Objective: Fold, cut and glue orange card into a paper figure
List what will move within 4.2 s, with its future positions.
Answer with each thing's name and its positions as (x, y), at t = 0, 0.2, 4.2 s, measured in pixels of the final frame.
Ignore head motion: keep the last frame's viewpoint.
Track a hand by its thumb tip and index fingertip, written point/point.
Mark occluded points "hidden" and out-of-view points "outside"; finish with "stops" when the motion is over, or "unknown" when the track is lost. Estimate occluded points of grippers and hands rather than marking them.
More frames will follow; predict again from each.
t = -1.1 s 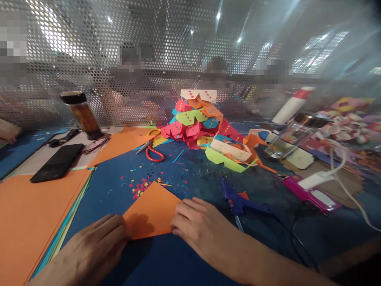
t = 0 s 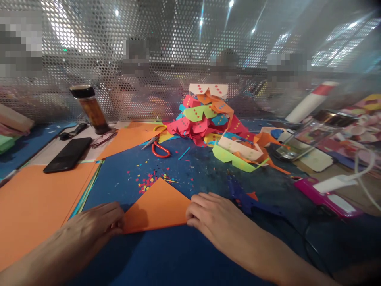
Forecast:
folded orange card triangle: (158, 209) (159, 210) (168, 208)
left hand: (121, 223)/(113, 237) (121, 224)/(113, 236) (153, 230)/(146, 227)
right hand: (189, 221)/(191, 227) (194, 219)/(197, 226) (203, 219)/(211, 219)

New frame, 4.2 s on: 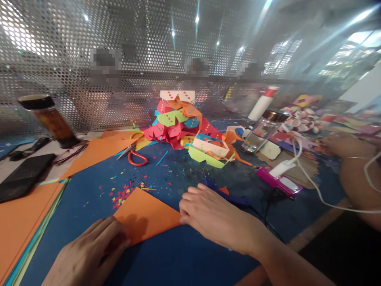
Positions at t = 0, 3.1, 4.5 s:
left hand: (128, 244)/(122, 243) (131, 267)/(143, 246) unknown
right hand: (181, 220)/(188, 219) (171, 246)/(162, 232) (158, 251)/(151, 235)

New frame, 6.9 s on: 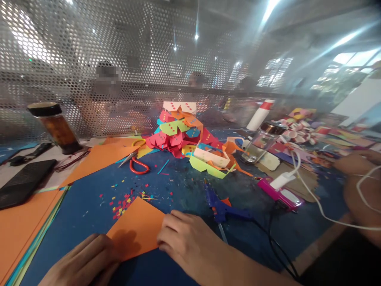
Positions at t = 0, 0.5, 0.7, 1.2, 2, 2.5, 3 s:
right hand: (160, 245)/(162, 250) (161, 239)/(163, 244) (161, 237)/(163, 240) (164, 235)/(165, 237) (171, 233)/(174, 245) (170, 233)/(173, 240) (171, 234)/(174, 237)

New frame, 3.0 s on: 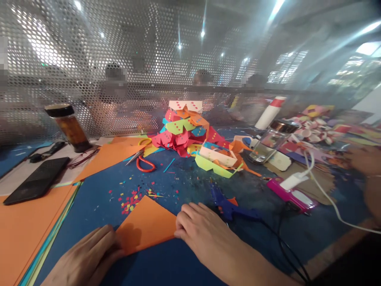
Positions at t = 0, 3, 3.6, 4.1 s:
right hand: (177, 232)/(181, 234) (182, 227)/(187, 231) (187, 224)/(186, 229) (158, 260)/(148, 247)

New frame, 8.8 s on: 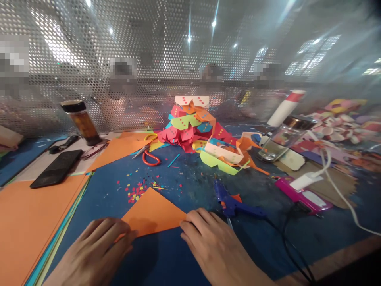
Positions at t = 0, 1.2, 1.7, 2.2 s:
left hand: (121, 247)/(129, 239) (135, 235)/(137, 239) (135, 229)/(138, 232) (135, 228)/(137, 234)
right hand: (187, 229)/(182, 234) (174, 229)/(175, 230) (171, 222)/(173, 227) (171, 222)/(173, 224)

